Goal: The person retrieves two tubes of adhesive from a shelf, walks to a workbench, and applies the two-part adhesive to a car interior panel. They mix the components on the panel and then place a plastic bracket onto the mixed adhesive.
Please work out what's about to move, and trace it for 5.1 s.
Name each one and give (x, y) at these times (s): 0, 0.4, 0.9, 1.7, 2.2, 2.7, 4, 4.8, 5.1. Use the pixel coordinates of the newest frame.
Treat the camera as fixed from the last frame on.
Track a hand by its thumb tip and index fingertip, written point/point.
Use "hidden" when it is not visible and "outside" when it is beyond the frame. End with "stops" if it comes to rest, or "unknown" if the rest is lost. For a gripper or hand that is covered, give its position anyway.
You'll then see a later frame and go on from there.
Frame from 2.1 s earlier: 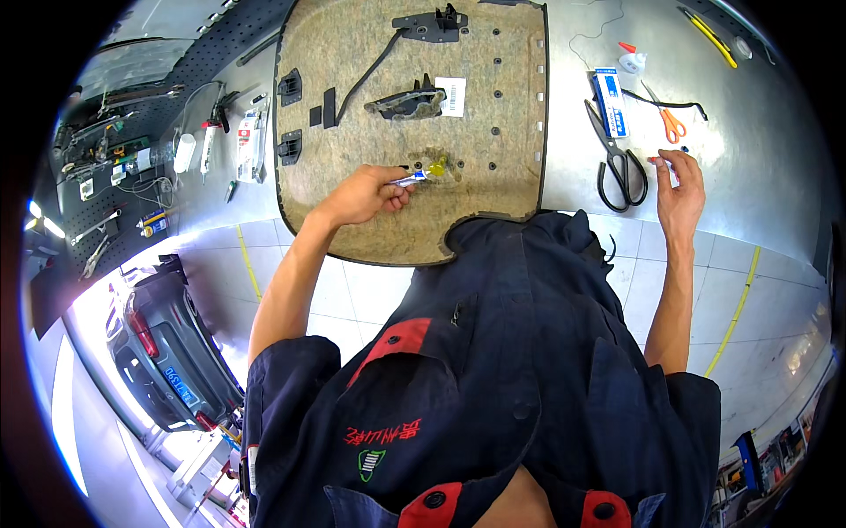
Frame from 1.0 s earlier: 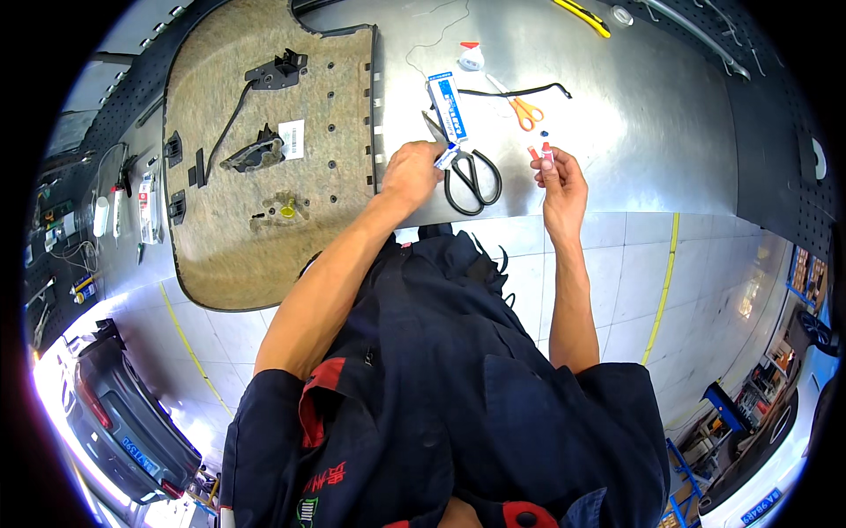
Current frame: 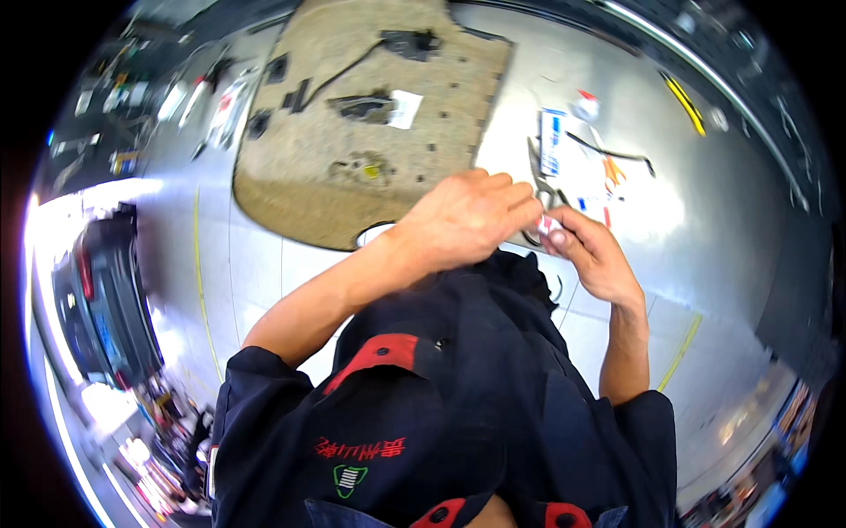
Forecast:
red and white adhesive tube: (547, 226) (456, 217) (445, 174) (461, 178) (459, 179) (455, 163) (449, 232) (643, 225) (643, 225)
small red tube cap: (546, 225) (449, 219) hidden hidden hidden (367, 160) (439, 223) (636, 209) (636, 209)
left hand: (511, 225)/(518, 214) (387, 218)/(375, 231) (245, 172)/(259, 183) (254, 173)/(265, 185) (256, 172)/(266, 181) (266, 175)/(269, 162) (425, 218)/(429, 209) (298, 183)/(294, 162) (266, 197)/(263, 182)
right hand: (548, 234)/(539, 229) (423, 234)/(414, 213) (405, 184)/(419, 176) (400, 181)/(416, 180) (404, 180)/(414, 179) (369, 167)/(385, 172) (447, 229)/(438, 252) (606, 226)/(610, 223) (606, 220)/(607, 219)

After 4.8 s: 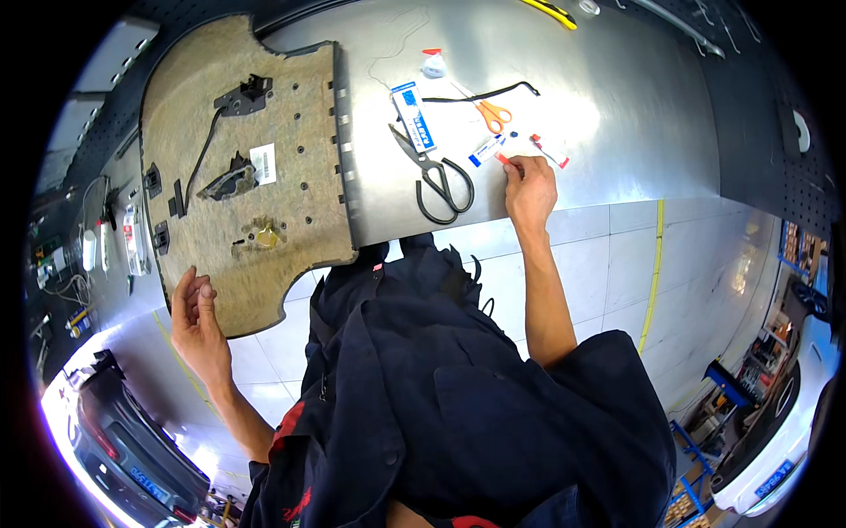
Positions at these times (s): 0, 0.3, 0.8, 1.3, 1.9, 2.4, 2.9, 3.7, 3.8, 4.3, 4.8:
small orange mixing spatula: (504, 160) (508, 156) (275, 242) (283, 220) (289, 220) (284, 220) (280, 212) (272, 214) (264, 222) (266, 219) (282, 213)
left hand: (205, 288)/(193, 270) (191, 309)/(183, 297) (251, 365)/(256, 359) (359, 366)/(364, 363) (362, 360)/(370, 357) (363, 360)/(370, 357) (359, 357)/(366, 354) stops
right hand: (512, 167)/(515, 162) (505, 164)/(507, 162) (279, 232)/(279, 226) (279, 211)/(285, 203) (281, 211)/(289, 202) (284, 214)/(299, 205) (284, 213)/(300, 201) (275, 213)/(287, 204) (266, 215)/(269, 207) (273, 212)/(267, 208) (281, 205)/(280, 199)

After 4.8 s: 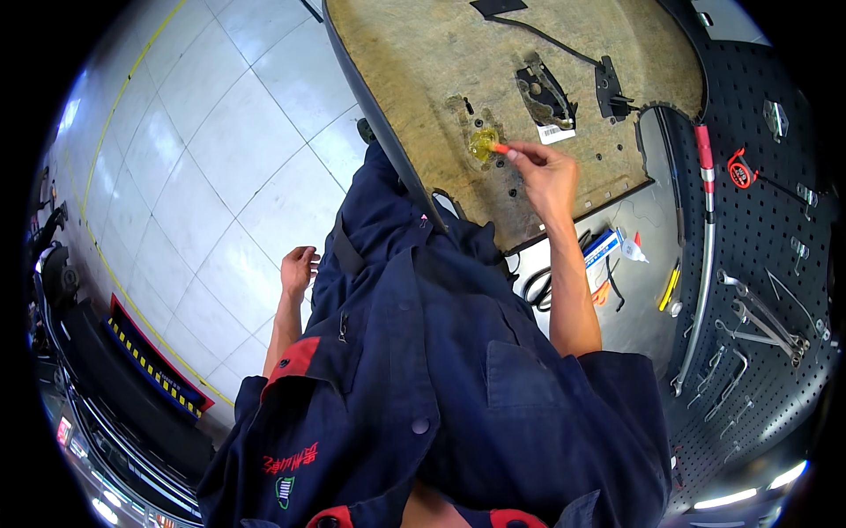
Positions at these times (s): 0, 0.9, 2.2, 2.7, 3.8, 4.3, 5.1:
small orange mixing spatula: (500, 148) (494, 160) (489, 138) (495, 135) (493, 132) (494, 118) (504, 135)
right hand: (513, 148)/(513, 142) (506, 156)/(505, 149) (505, 141)/(504, 135) (508, 151)/(503, 141) (504, 136)/(506, 130) (507, 126)/(508, 125) (515, 141)/(518, 136)

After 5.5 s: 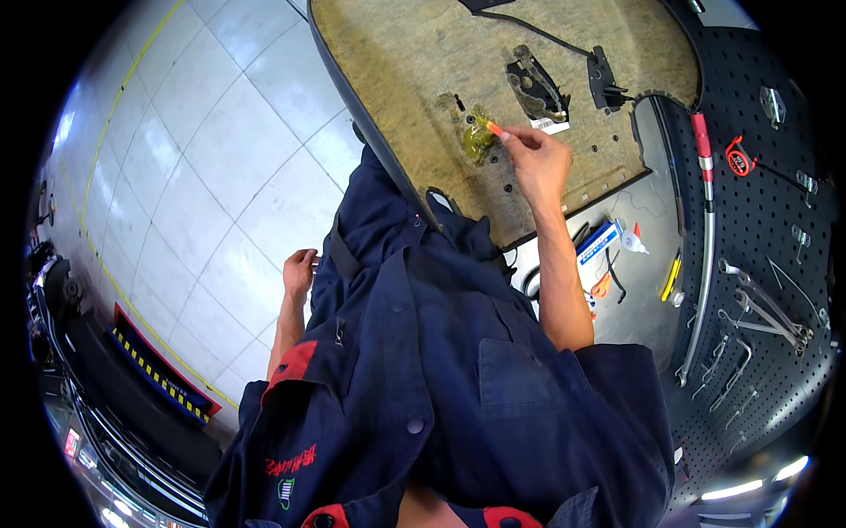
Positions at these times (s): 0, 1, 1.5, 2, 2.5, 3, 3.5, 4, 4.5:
small orange mixing spatula: (494, 128) (493, 155) (491, 146) (463, 119) (454, 116) (445, 112) (460, 103) (492, 135) (474, 137)
right hand: (509, 138)/(509, 136) (504, 157)/(504, 152) (501, 153)/(501, 147) (478, 108)/(470, 100) (471, 138)/(461, 127) (463, 118)/(463, 108) (478, 100)/(479, 92) (506, 130)/(506, 125) (488, 132)/(488, 125)

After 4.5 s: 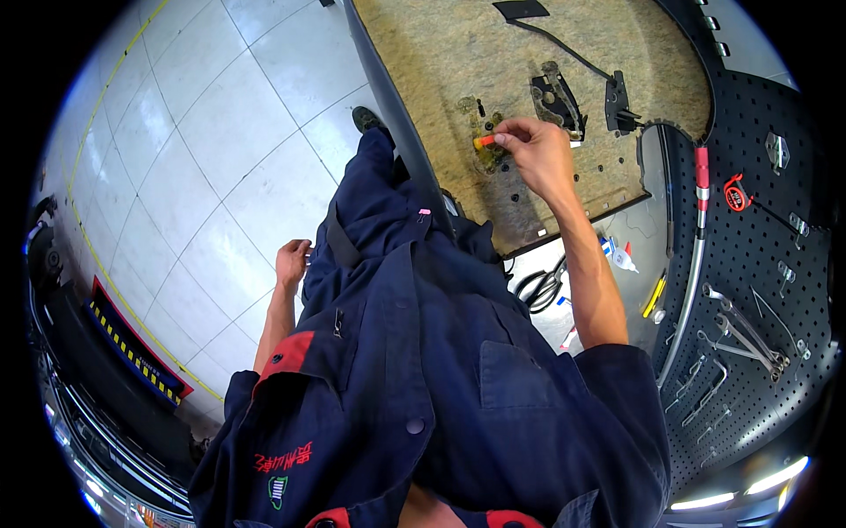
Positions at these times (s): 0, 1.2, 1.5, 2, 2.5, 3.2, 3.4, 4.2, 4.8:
small orange mixing spatula: (485, 140) (470, 101) (485, 150) (476, 106) (481, 126) (482, 94) (512, 136) (502, 173) (507, 166)
right hand: (500, 136)/(501, 130) (487, 91)/(478, 89) (497, 131)/(493, 132) (495, 94)/(485, 91) (496, 101)/(485, 99) (500, 86)/(492, 80) (526, 135)/(526, 127) (517, 169)/(518, 164) (518, 193)/(513, 177)

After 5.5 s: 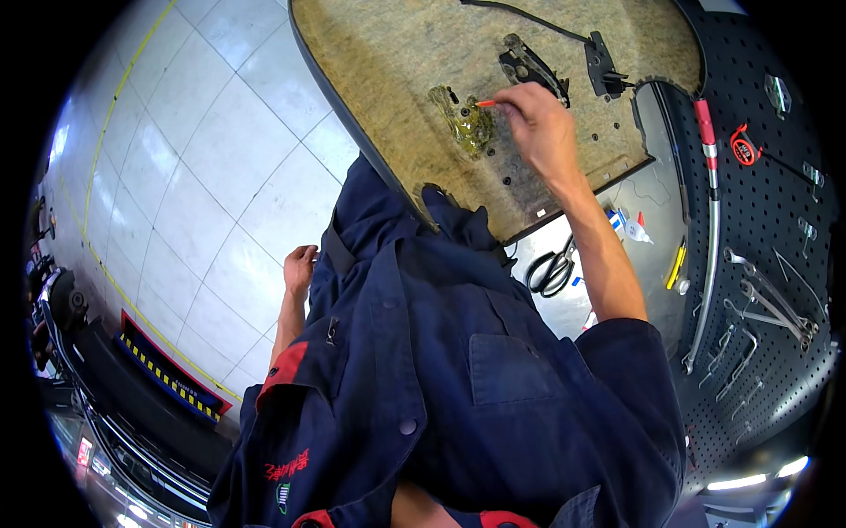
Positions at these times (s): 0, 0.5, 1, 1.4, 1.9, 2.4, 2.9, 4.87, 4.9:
small orange mixing spatula: (485, 103) (474, 137) (482, 130) (475, 132) (448, 100) (460, 112) (463, 124) (483, 160) (482, 164)
right hand: (507, 110)/(501, 101) (491, 153)/(489, 140) (495, 146)/(494, 136) (485, 134)/(486, 130) (467, 122)/(457, 110) (476, 133)/(465, 118) (492, 150)/(475, 130) (509, 183)/(494, 167) (508, 182)/(494, 166)

